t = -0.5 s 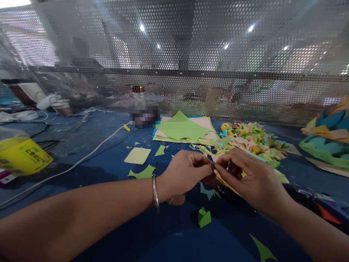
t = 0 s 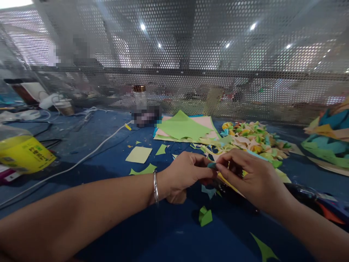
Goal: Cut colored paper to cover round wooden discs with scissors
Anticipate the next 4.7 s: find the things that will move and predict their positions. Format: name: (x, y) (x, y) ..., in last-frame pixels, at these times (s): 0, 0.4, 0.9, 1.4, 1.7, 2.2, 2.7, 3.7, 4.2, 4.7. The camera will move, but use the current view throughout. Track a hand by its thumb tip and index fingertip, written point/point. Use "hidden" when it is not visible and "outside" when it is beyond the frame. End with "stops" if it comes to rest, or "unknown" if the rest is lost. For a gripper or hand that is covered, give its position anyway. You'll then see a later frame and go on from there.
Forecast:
small blue paper piece: (212, 166) (213, 163) (220, 164) (222, 159) (222, 159) hidden hidden hidden (216, 165) (218, 166)
small folded green paper piece: (205, 216) (205, 216) (205, 216) (220, 206) (215, 164) (215, 164) (215, 162) (215, 163) (215, 159) (217, 157)
left hand: (219, 178)/(216, 176) (229, 173)/(216, 176) (228, 167)/(220, 182) (216, 211)/(214, 211) (217, 172)/(214, 174) (216, 168)/(211, 155) (215, 163)/(212, 160) (214, 162)/(210, 158) (216, 162)/(210, 156) (217, 163)/(212, 158)
right hand: (218, 165)/(217, 170) (219, 164)/(219, 169) (222, 164)/(224, 169) (229, 159)/(231, 166) (229, 160)/(230, 165) (224, 166)/(225, 172) (222, 168)/(222, 172) (222, 166)/(216, 163) (223, 166)/(217, 161) (220, 161)/(223, 157)

